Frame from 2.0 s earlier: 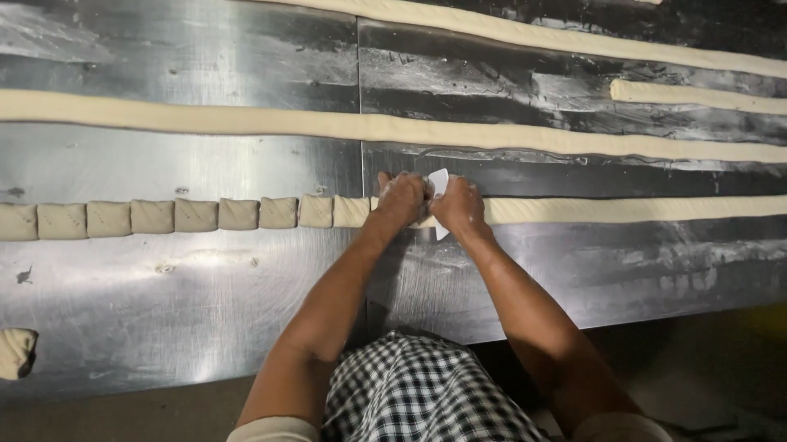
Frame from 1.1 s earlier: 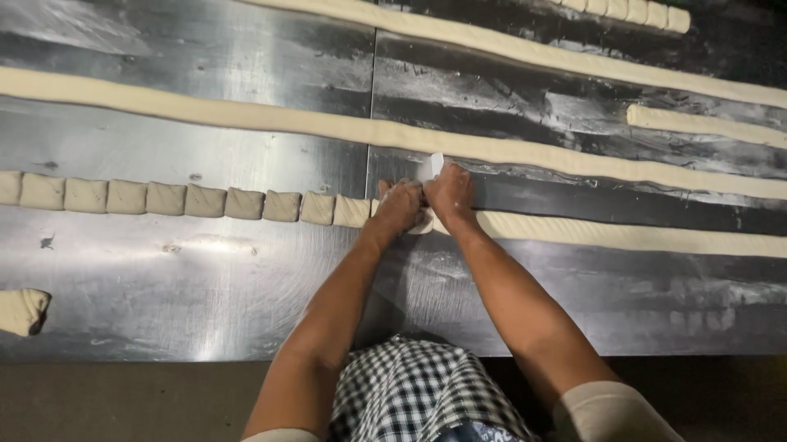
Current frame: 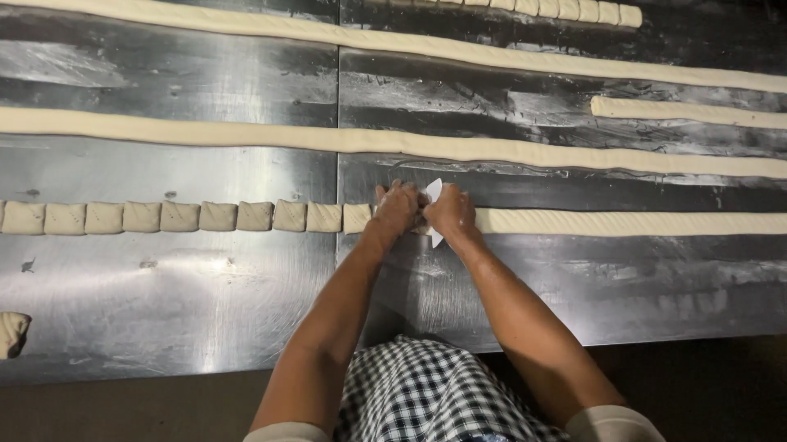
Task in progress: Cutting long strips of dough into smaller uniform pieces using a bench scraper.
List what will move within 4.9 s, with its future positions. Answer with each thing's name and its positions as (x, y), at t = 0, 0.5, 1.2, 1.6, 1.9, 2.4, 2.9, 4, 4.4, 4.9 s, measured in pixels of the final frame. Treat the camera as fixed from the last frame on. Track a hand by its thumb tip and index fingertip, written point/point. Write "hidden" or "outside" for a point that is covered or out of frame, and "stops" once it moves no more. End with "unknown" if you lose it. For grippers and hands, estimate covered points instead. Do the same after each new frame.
white plastic bench scraper: (434, 210) (434, 195) (456, 213) (443, 220) (438, 212) (440, 202) (469, 215) (447, 209) (466, 166) (467, 223)
left hand: (418, 208)/(422, 204) (427, 224)/(426, 211) (436, 231)/(433, 212) (430, 226)/(434, 213) (435, 224)/(438, 213) (429, 239)/(428, 224) (438, 230)/(437, 211) (443, 229)/(445, 217) (441, 237)/(444, 219) (449, 230)/(445, 219)
right hand: (426, 203)/(438, 200) (436, 196)/(442, 193) (462, 203)/(463, 199) (434, 210)/(442, 206) (436, 213)/(447, 212) (441, 203)/(447, 199) (475, 203)/(474, 198) (446, 203)/(452, 196) (459, 173)/(466, 167) (471, 215)/(467, 208)

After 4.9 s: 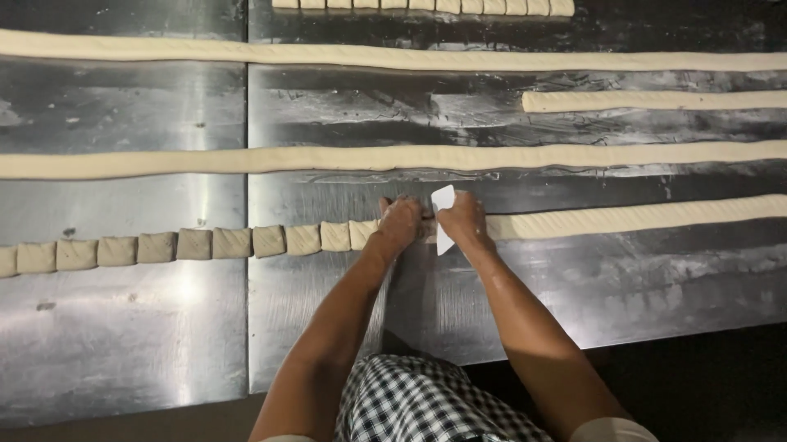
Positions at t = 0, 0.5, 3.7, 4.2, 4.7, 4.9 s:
white plastic bench scraper: (444, 219) (434, 206) hidden (528, 279) (474, 263) (408, 218)
left hand: (429, 227)/(426, 217) (428, 225)/(423, 215) (394, 218)/(391, 209) (390, 229)/(389, 213) (359, 233)/(359, 201) (359, 209)/(361, 193)
right hand: (447, 209)/(444, 204) (430, 206)/(433, 198) unknown

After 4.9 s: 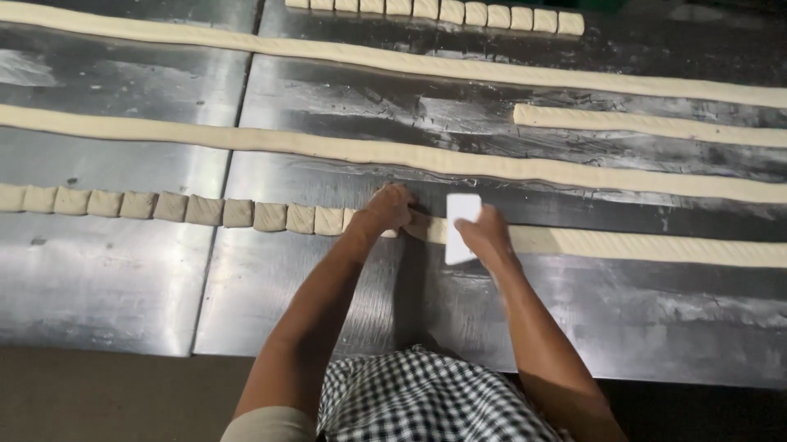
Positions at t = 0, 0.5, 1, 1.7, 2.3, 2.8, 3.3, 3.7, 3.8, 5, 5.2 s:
white plastic bench scraper: (462, 227) (434, 203) (429, 205) (436, 171) (446, 202) (446, 197) (446, 170) (471, 200) (466, 204) (480, 172) (480, 209)
left hand: (411, 215)/(414, 199) (420, 215)/(419, 207) (423, 213)/(422, 204) (419, 232)/(420, 212) (432, 213)/(429, 201) (436, 205)/(438, 200) (434, 221)/(433, 206) (447, 216)/(446, 201) (453, 214)/(440, 193) (451, 222)/(449, 212) (460, 212)/(450, 201)
right hand: (460, 223)/(466, 224) (434, 195)/(442, 191) (426, 201)/(436, 195) (434, 178)/(444, 165) (447, 192)/(447, 188) (444, 194)/(450, 186) (444, 172)/(451, 164) (474, 191)/(476, 186) (469, 193)/(468, 189) (480, 170)/(486, 164) (484, 198)/(483, 194)

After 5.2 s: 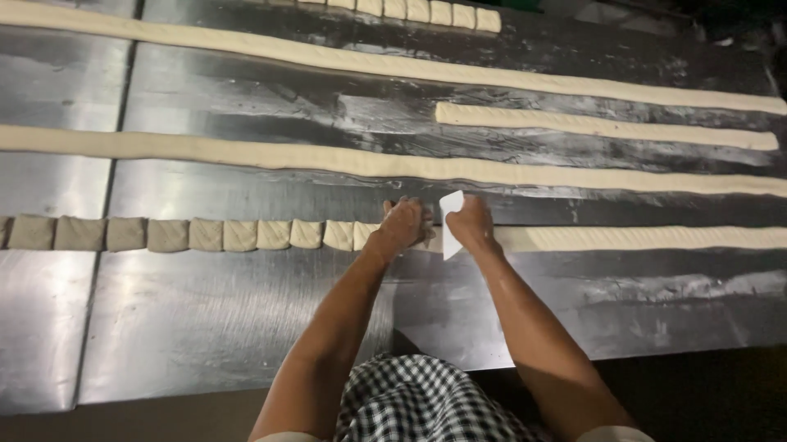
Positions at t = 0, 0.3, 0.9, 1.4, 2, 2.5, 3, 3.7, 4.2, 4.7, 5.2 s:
white plastic bench scraper: (451, 223) (439, 225) (438, 200) (462, 214) (448, 209) (450, 168) (464, 217) (459, 200) (468, 221) (465, 219) (469, 178)
left hand: (430, 224)/(419, 213) (424, 227)/(418, 217) (429, 234)/(429, 226) (429, 234)/(426, 223) (432, 216)/(433, 205) (442, 237)/(443, 220) (444, 227)/(436, 205) (443, 226)/(446, 223) (443, 226)/(439, 213) (454, 224)/(455, 220) (457, 243)/(458, 228)
right hand: (455, 213)/(454, 208) (438, 218)/(438, 210) (439, 205)/(444, 197) (466, 203)/(465, 197) (448, 215)/(454, 205) (451, 179)/(455, 165) (463, 206)/(462, 201) (456, 209)/(463, 197) (472, 212)/(471, 204) (464, 220)/(470, 210) (465, 185)/(475, 179)

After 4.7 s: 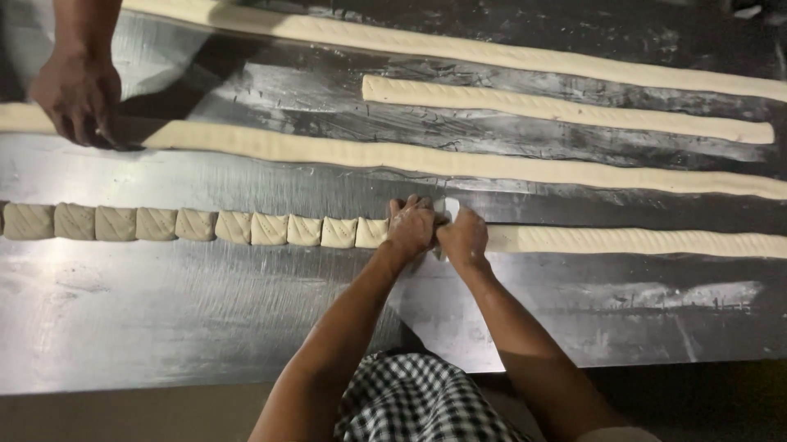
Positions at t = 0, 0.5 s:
white plastic bench scraper: (449, 221) (455, 177)
left hand: (437, 226)/(439, 222) (440, 246)/(442, 230)
right hand: (448, 222)/(455, 212) (451, 185)/(461, 178)

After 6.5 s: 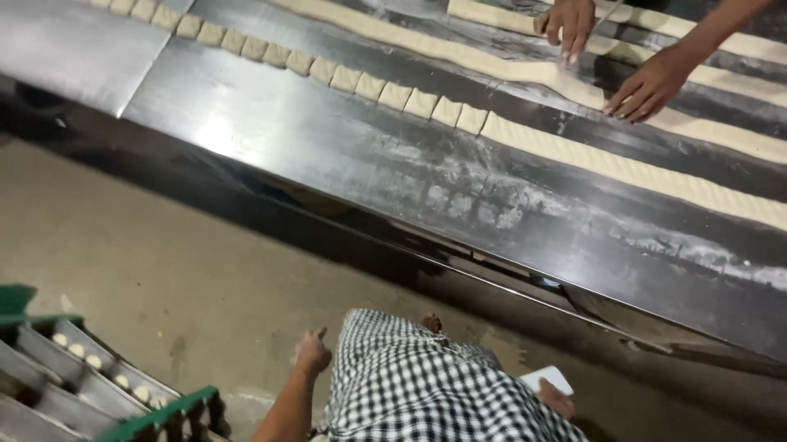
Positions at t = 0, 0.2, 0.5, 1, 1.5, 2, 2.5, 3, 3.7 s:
white plastic bench scraper: hidden (555, 384) (638, 360) (476, 160) (457, 129) (450, 125) (450, 123) (457, 107) (461, 132)
left hand: (320, 348)/(322, 327) (321, 348)/(312, 340) (336, 282)/(329, 273) (399, 135)/(396, 119) (445, 134)/(442, 126) (437, 124)/(437, 129) (434, 128)/(436, 125) (434, 133)/(436, 131) (447, 139)/(448, 132)

